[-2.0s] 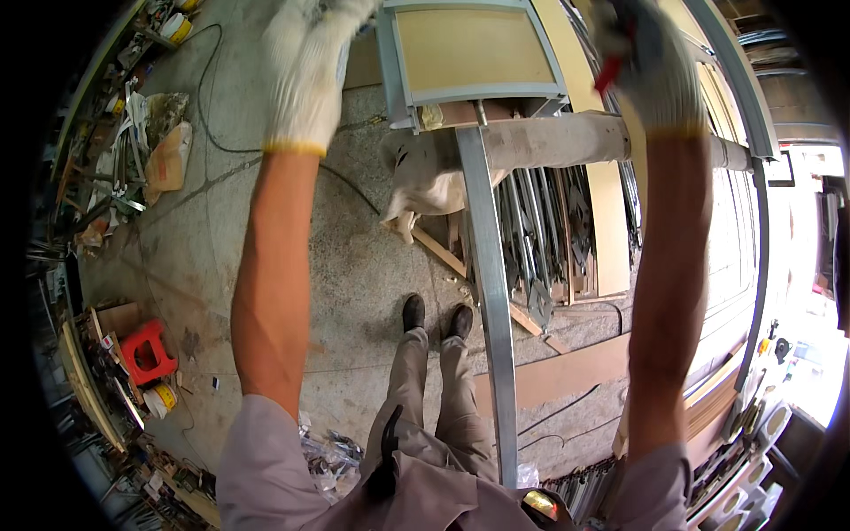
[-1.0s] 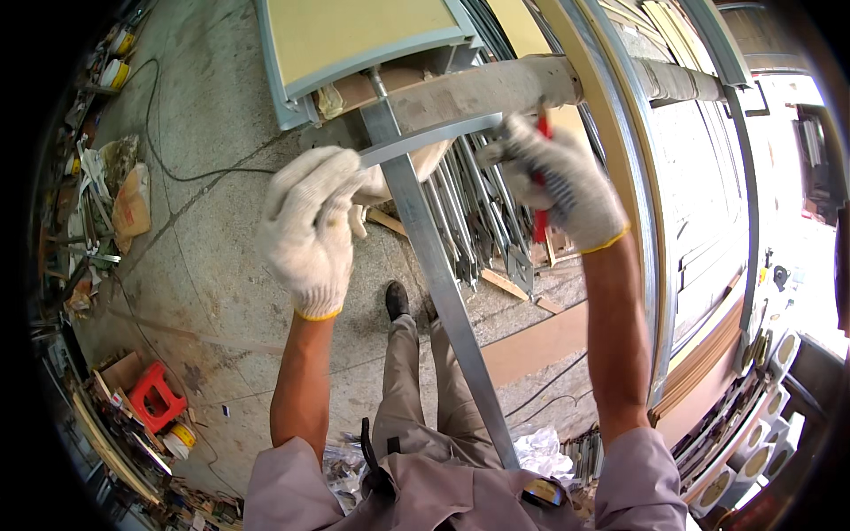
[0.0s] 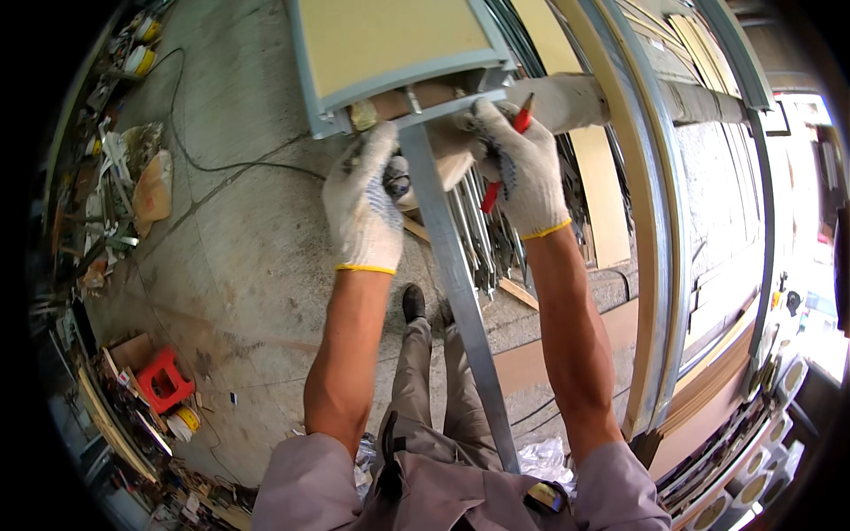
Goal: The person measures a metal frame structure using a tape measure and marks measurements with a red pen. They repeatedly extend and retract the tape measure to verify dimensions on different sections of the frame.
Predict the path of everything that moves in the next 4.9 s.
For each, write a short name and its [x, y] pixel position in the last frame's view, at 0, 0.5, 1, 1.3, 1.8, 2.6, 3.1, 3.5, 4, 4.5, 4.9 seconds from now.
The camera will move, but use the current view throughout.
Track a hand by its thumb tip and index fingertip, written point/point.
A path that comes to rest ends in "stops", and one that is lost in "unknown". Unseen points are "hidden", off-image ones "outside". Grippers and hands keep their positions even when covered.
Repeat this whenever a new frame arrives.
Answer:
red pencil: [509, 151] [499, 151] [484, 143] [477, 145] [473, 134] [536, 222] [535, 242] [553, 230] [494, 169] [485, 143] [483, 144]
short grey metal strip: [432, 114] [440, 113] [423, 112] [420, 113] [424, 113] outside outside stops
short grey metal strip: hidden hidden hidden hidden hidden outside outside outside [441, 129] [412, 116] [413, 116]
left hand: [388, 133]/[386, 138] [389, 126]/[389, 127] [382, 124]/[383, 131] [348, 129]/[367, 139] [339, 125]/[360, 133] [297, 9]/[301, 11] outside outside [370, 159]/[393, 138] [337, 162]/[310, 160] [296, 140]/[326, 150]
right hand: [486, 105]/[476, 120] [478, 93]/[472, 110] [470, 96]/[460, 114] [470, 102]/[458, 104] [461, 105]/[450, 113] [522, 188]/[501, 186] [523, 210]/[507, 209] [553, 192]/[525, 185] [490, 120]/[473, 126] [470, 100]/[452, 113] [463, 112]/[449, 122]

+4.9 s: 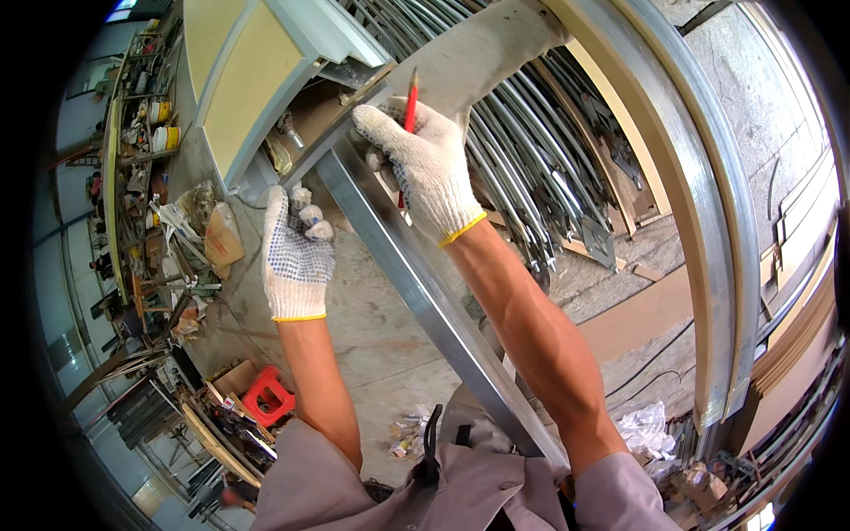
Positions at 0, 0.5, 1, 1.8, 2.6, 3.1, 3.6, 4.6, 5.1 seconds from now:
red pencil: [408, 130] [414, 120] [416, 113] [407, 106] [407, 106] [406, 107] [438, 117] [445, 89] [447, 112]
short grey metal strip: [332, 135] [327, 140] [330, 139] [329, 137] [331, 129] [330, 126] [365, 120] [382, 95] [370, 113]
left hand: [262, 194]/[290, 190] [269, 187]/[281, 184] [275, 191]/[277, 194] [276, 195]/[276, 196] [270, 194]/[289, 189] [269, 183]/[297, 174] [313, 161]/[328, 165] [307, 145]/[332, 141] [305, 154]/[326, 146]
right hand: [362, 113]/[364, 125] [358, 97]/[363, 112] [361, 100]/[369, 117] [364, 98]/[367, 122] [366, 98]/[362, 93] [361, 95]/[361, 88] [409, 78]/[409, 88] [418, 60]/[415, 76] [423, 70]/[421, 84]

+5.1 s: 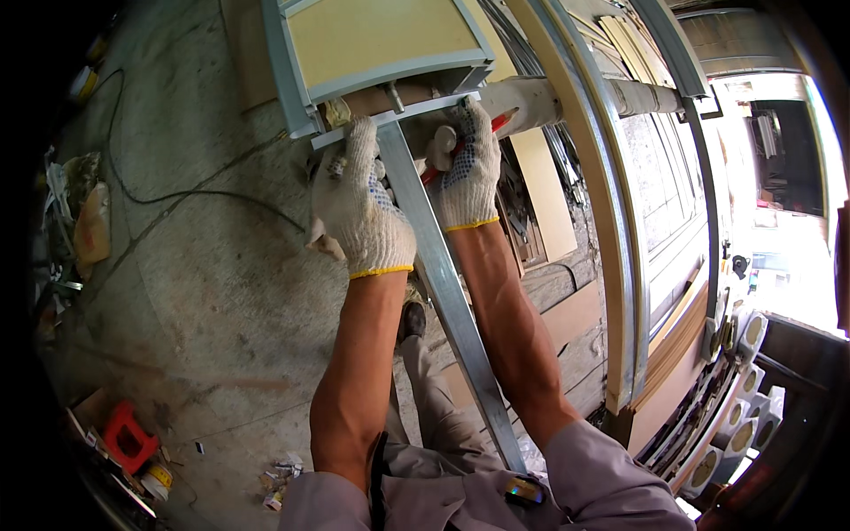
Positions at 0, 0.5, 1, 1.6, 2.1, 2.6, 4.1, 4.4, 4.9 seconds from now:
red pencil: [470, 143] [484, 178] [491, 193] [492, 164] [484, 146] [493, 139] [500, 194] stops
short grey metal strip: [396, 117] [401, 144] [392, 154] [398, 118] [395, 109] [393, 116] [413, 115] stops
left hand: [362, 123]/[362, 127] [360, 168]/[361, 169] [347, 187]/[349, 173] [356, 145]/[352, 145] [355, 137]/[348, 138] [333, 138]/[335, 138] [356, 129]/[353, 135] stops
right hand: [469, 104]/[458, 113] [479, 139]/[467, 142] [483, 153]/[464, 147] [488, 123]/[472, 123] [481, 107]/[464, 100] [472, 108]/[458, 109] [518, 155]/[474, 158] [522, 152]/[480, 155] [518, 145]/[479, 152]

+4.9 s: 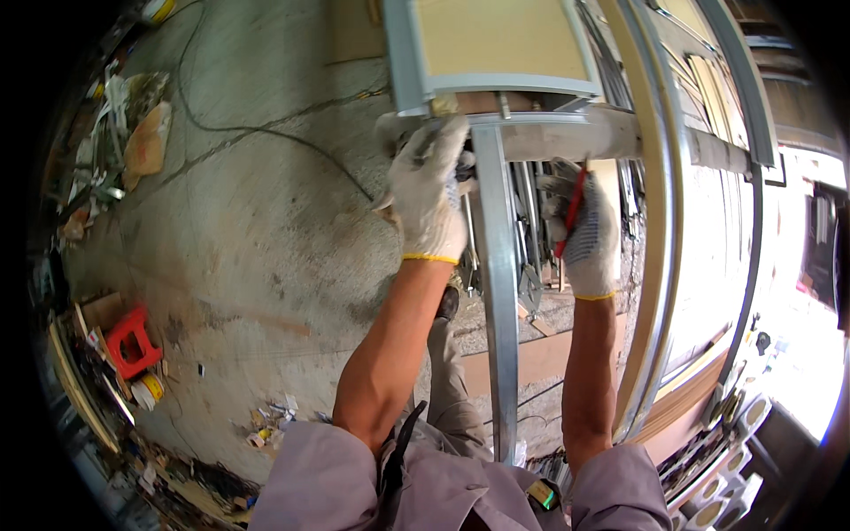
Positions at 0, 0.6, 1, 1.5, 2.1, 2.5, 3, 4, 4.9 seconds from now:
red pencil: [572, 210] [561, 158] [575, 145] [637, 217] [610, 293] outside hidden [731, 487] [515, 365]
short grey metal strip: [511, 119] [505, 121] [480, 124] outside outside stops
blue and yellow tape measure: hidden hidden hidden hidden hidden hidden hidden outside [435, 369]
left hand: [462, 125]/[455, 122] [435, 122]/[439, 133] [406, 121]/[413, 138] outside outside [260, 125]/[310, 147] [438, 516]/[460, 497] [500, 504]/[559, 439] [455, 400]/[453, 322]
right hand: [598, 174]/[561, 169] [564, 162]/[545, 163] [578, 153]/[556, 146] [639, 218]/[616, 208] [606, 293]/[585, 274] outside unknown

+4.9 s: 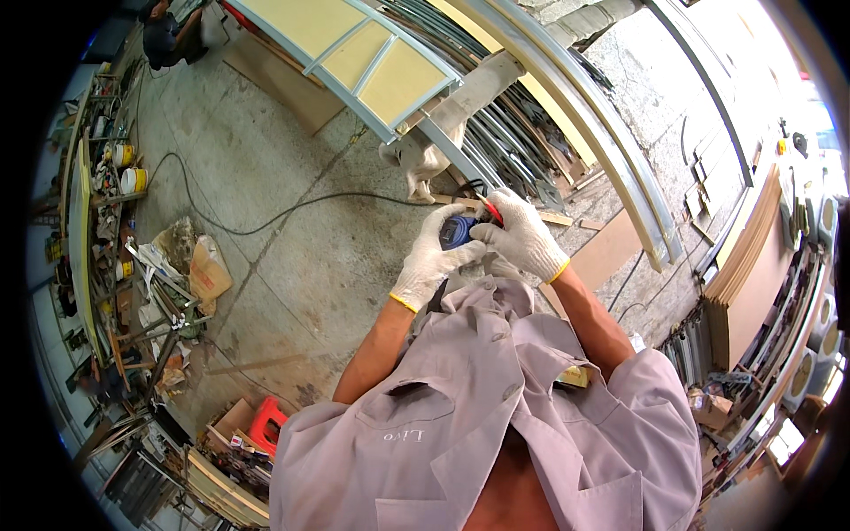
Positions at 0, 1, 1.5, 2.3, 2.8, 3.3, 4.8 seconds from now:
red pencil: [491, 210] [480, 131] [466, 119] [469, 111] [467, 114] [468, 114] [473, 103]
blue and yellow tape measure: [460, 232] [388, 194] [376, 180] [377, 175] stops
left hand: [475, 241]/[461, 212] [390, 181]/[389, 194] [377, 161]/[376, 173] [371, 158]/[372, 167] [373, 157]/[375, 167] [367, 158]/[371, 169] [369, 161]/[373, 178]
right hand: [479, 232]/[484, 215] [463, 112]/[458, 112] [450, 100]/[445, 105] [453, 97]/[447, 102] [452, 98]/[445, 103] [455, 96]/[449, 92] [454, 95]/[450, 92]

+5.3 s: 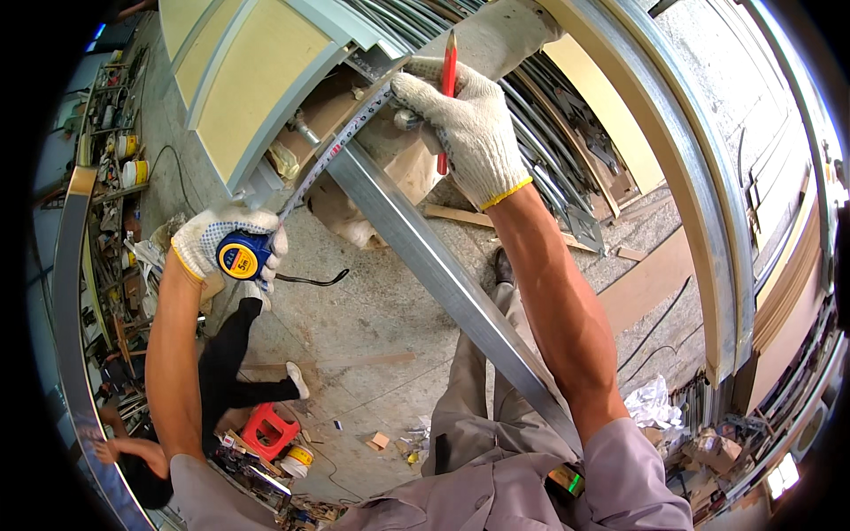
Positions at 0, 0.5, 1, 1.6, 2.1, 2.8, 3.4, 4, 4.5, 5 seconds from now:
red pencil: [446, 101] [443, 101] [444, 108] [439, 111] [438, 112] [441, 114] [449, 114] [458, 111] stops
blue and yellow tape measure: [243, 255] [245, 249] [245, 251] [245, 251] [245, 251] [245, 247] [247, 247] [257, 238] [267, 233] [271, 233]
left hand: [267, 214]/[276, 246] [266, 209]/[274, 241] [259, 198]/[278, 240] [261, 207]/[274, 242] [267, 208]/[275, 241] [268, 206]/[269, 231] [279, 202]/[282, 219] [285, 201]/[287, 219] [287, 201]/[295, 214] [290, 200]/[295, 217]
right hand: [398, 81]/[399, 76] [395, 82]/[401, 72] [397, 88]/[412, 75] [393, 83]/[397, 78] [392, 84]/[397, 76] [399, 85]/[402, 79] [416, 76]/[417, 67] [426, 75]/[423, 70] [434, 71]/[431, 68] [436, 67]/[431, 64]

